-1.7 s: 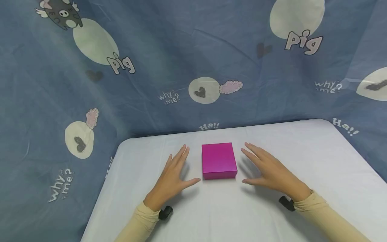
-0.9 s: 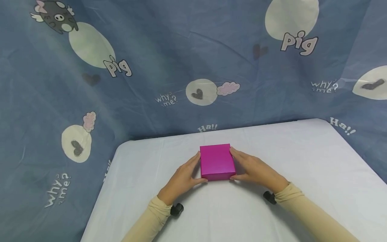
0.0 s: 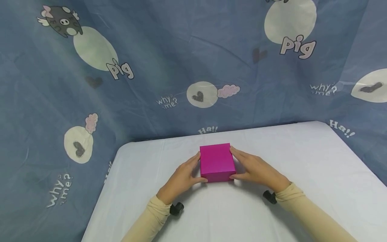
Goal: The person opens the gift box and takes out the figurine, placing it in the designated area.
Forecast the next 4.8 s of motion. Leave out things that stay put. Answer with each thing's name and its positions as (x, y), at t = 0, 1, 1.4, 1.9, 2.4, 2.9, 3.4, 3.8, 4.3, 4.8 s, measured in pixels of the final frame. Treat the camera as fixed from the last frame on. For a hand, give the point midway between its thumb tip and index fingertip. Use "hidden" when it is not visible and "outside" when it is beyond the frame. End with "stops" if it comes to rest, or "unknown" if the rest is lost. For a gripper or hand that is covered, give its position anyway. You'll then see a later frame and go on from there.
magenta gift box lid: (217, 160) (194, 140) (183, 149) (175, 169) (174, 174) stops
left hand: (199, 165) (177, 148) (162, 155) (154, 173) (153, 177) (154, 176) (153, 176) (171, 164) (198, 161) (201, 160)
right hand: (225, 162) (208, 140) (194, 151) (185, 167) (182, 170) (182, 170) (184, 167) (200, 156) (203, 162) (202, 163)

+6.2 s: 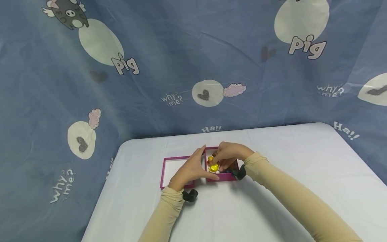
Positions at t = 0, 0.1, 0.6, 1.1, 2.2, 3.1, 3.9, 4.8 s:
yellow and white figurine: (214, 167) (215, 168) (215, 169) (216, 168) (228, 149) (255, 151) (257, 154) (256, 155)
right hand: (208, 165) (208, 166) (208, 167) (209, 165) (226, 147) (251, 149) (253, 152) (252, 153)

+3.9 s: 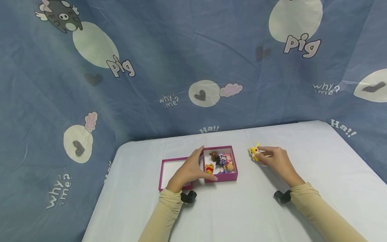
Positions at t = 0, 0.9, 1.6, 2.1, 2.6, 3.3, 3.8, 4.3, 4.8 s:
right hand: (251, 152) (250, 152) (250, 152) (242, 148) (226, 154) (214, 157) stops

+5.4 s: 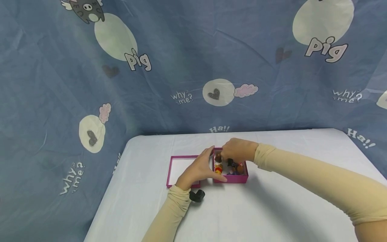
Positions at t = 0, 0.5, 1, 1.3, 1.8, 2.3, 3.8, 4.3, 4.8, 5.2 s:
purple and black Kuromi figurine: (232, 163) (230, 162) (230, 160) (231, 159) (232, 161) (230, 154) (261, 144) (275, 147) (281, 154) (283, 157)
right hand: (226, 160) (226, 160) (226, 162) (227, 161) (229, 162) (228, 156) (257, 145) (271, 148) (277, 154) (279, 158)

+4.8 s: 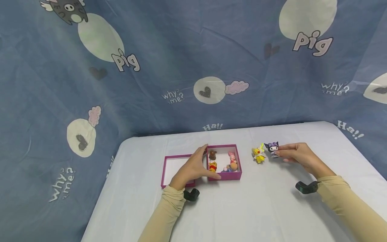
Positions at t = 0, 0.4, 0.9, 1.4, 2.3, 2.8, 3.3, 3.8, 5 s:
right hand: (270, 150) (272, 153) (272, 155) (273, 154) (271, 139) (248, 137) (229, 140) (215, 151) (206, 156)

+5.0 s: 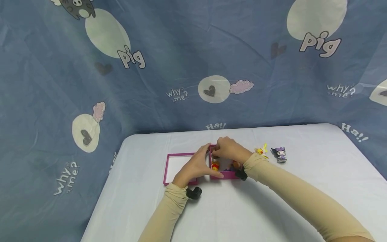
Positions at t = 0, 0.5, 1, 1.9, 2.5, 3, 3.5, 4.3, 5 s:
small brown figurine: (215, 157) (215, 154) (215, 156) (216, 155) (220, 152) (228, 151) (242, 147) (275, 144) (267, 148)
right hand: (209, 154) (209, 156) (209, 152) (209, 154) (214, 150) (223, 149) (236, 145) (269, 142) (275, 142)

